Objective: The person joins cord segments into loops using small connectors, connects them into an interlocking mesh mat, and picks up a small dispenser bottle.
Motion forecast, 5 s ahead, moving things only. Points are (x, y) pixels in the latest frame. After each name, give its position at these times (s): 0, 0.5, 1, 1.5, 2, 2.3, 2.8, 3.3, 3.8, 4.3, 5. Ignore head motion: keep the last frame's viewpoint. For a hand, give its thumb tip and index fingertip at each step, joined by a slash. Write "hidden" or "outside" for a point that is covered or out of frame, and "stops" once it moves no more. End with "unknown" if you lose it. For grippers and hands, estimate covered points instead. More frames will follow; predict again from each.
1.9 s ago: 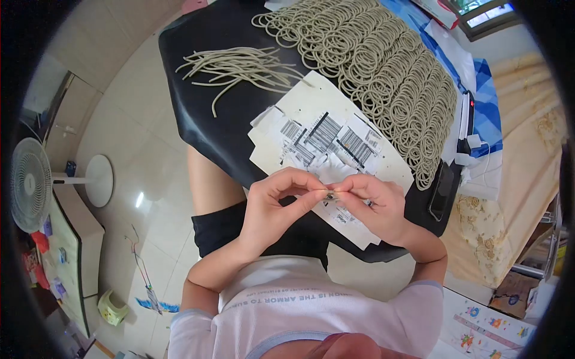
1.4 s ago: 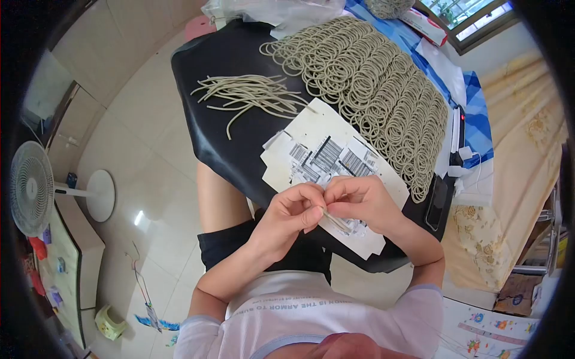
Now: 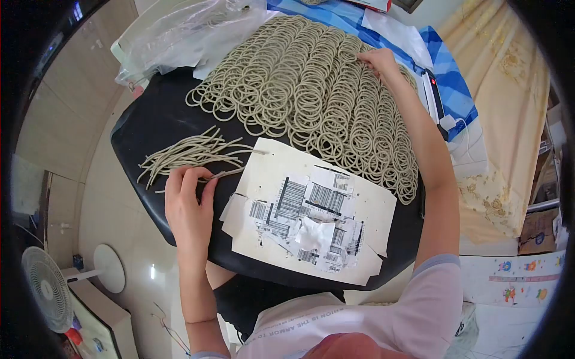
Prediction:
beige cord segment: (216, 176) (188, 190) (308, 258) (322, 259) (318, 250) (318, 251) (319, 257) (318, 259) (318, 260) (317, 261) (314, 266)
left hand: (211, 182)/(205, 176) (195, 197)/(189, 196) (280, 270)/(275, 255) (305, 267)/(304, 259) (307, 261)/(306, 255) stops
right hand: (356, 54)/(363, 61) (330, 110)/(326, 106) (323, 258)/(312, 247) (335, 245)/(332, 238) (324, 234)/(326, 231) (321, 233)/(322, 231) (324, 244)/(321, 238) (325, 254)/(319, 248) (325, 255)/(319, 249) (325, 256)/(318, 248) (321, 261)/(318, 251)

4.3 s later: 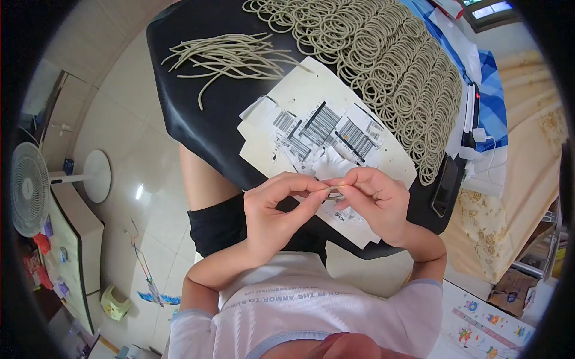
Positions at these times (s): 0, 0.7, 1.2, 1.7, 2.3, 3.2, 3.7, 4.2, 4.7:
beige cord segment: (333, 195) (330, 197) (327, 198) (403, 83) (416, 34) hidden hidden hidden hidden
beige cord segment: hidden hidden hidden hidden (254, 73) (215, 57) (317, 178) (347, 197) (338, 182)
left hand: (320, 195)/(320, 186) (317, 196)/(317, 185) (308, 195)/(308, 188) (273, 102)/(275, 82) (242, 77)/(240, 71) (209, 69)/(209, 64) (284, 172)/(291, 154) (323, 193)/(327, 183) (320, 193)/(325, 182)
right hand: (343, 192)/(338, 180) (339, 194)/(340, 181) (320, 188)/(313, 182) (409, 73)/(407, 73) (422, 34)/(423, 40) (322, 107)/(321, 95) (334, 186)/(324, 165) (372, 179)/(363, 170) (346, 172)/(349, 167)

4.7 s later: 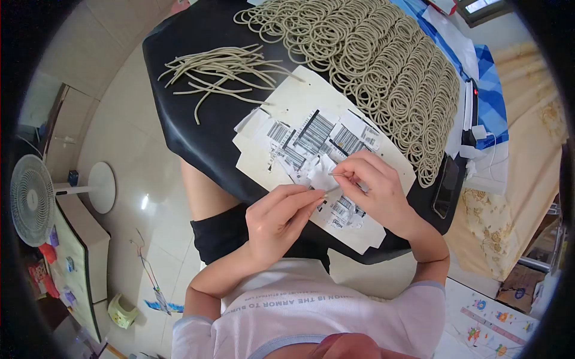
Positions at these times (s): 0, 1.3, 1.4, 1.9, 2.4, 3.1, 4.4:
beige cord segment: (332, 189) (327, 193) (327, 193) (326, 202) (325, 202) (323, 203) (304, 202)
left hand: (315, 202)/(319, 191) (315, 201)/(313, 192) (314, 200)/(313, 192) (313, 202)/(313, 194) (312, 202)/(313, 194) (311, 200)/(312, 192) (297, 178)/(304, 163)
right hand: (340, 179)/(343, 174) (338, 184)/(336, 174) (337, 184)/(337, 175) (337, 199)/(335, 188) (333, 200)/(334, 188) (329, 202)/(333, 190) (319, 180)/(315, 175)

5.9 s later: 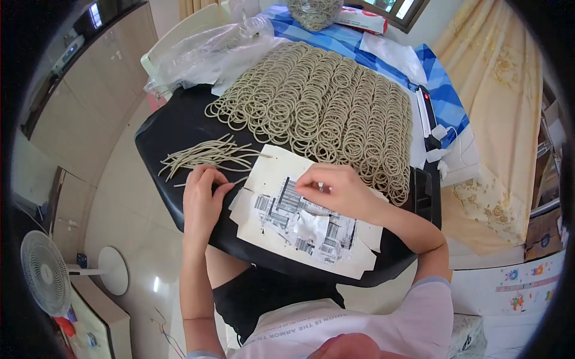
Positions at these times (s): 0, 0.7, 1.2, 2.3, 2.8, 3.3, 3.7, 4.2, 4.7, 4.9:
beige cord segment: (216, 184) (280, 247) (316, 246) (311, 234) (311, 237) (308, 248) stops
left hand: (227, 185)/(220, 182) (268, 253)/(264, 242) (294, 247)/(296, 240) (301, 247)/(299, 238) (300, 246)/(297, 240) stops
right hand: (302, 192)/(301, 187) (297, 251)/(284, 232) (327, 231)/(321, 226) (315, 225)/(317, 221) (314, 226)/(315, 221) (316, 239)/(309, 235) (319, 240)/(311, 237) (318, 241)/(310, 238) (314, 241)/(309, 238) (313, 242)/(309, 238)

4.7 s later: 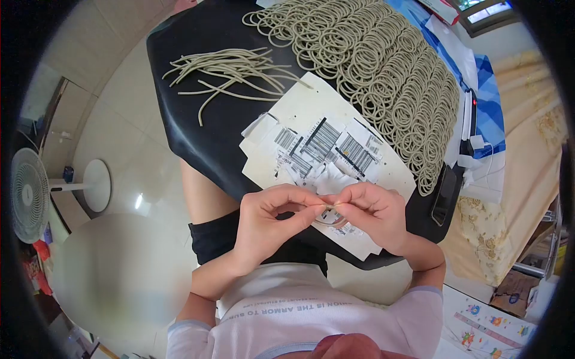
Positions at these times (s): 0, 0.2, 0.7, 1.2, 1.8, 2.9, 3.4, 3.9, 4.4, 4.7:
beige cord segment: (330, 216) (329, 215) (325, 236) (424, 81) (411, 46) hidden hidden hidden hidden hidden
beige cord segment: (236, 96) (236, 96) (236, 96) (236, 96) (236, 96) (287, 212) (338, 224) (329, 200) stops
left hand: (317, 209)/(320, 202) (318, 208)/(319, 200) (312, 225)/(312, 219) (264, 117)/(267, 100) (253, 107)/(253, 91) (286, 221)/(280, 199) (312, 221)/(319, 211) (313, 203)/(315, 192) (317, 204)/(319, 194) (317, 207)/(316, 198)
right hand: (340, 207)/(334, 201) (339, 207)/(334, 201) (327, 214)/(322, 206) (426, 72)/(420, 73) (418, 48)/(420, 56) (347, 217)/(343, 186) (371, 225)/(362, 206) (351, 194)/(352, 184) (343, 191)/(349, 183) (342, 187)/(347, 182)

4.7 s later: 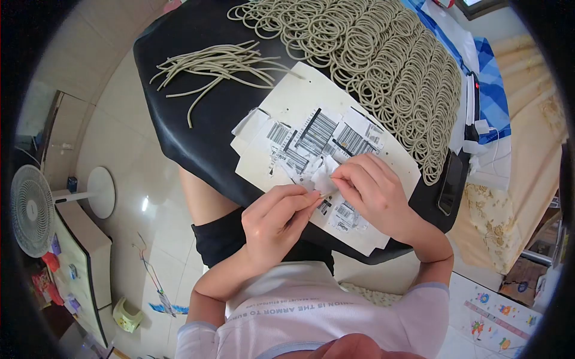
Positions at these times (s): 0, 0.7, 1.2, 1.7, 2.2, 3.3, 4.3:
beige cord segment: (328, 194) (331, 209) (331, 213) (329, 214) (328, 211) (390, 110) (410, 27)
left hand: (315, 203)/(313, 195) (315, 209)/(318, 201) (315, 213)/(317, 207) (315, 212)/(316, 206) (314, 210)/(317, 203) (268, 153)/(266, 132) (238, 94)/(238, 72)
right hand: (341, 182)/(345, 176) (343, 202)/(338, 194) (343, 207)/(334, 199) (341, 208)/(334, 200) (339, 206)/(332, 198) (417, 114)/(411, 105) (419, 30)/(420, 31)

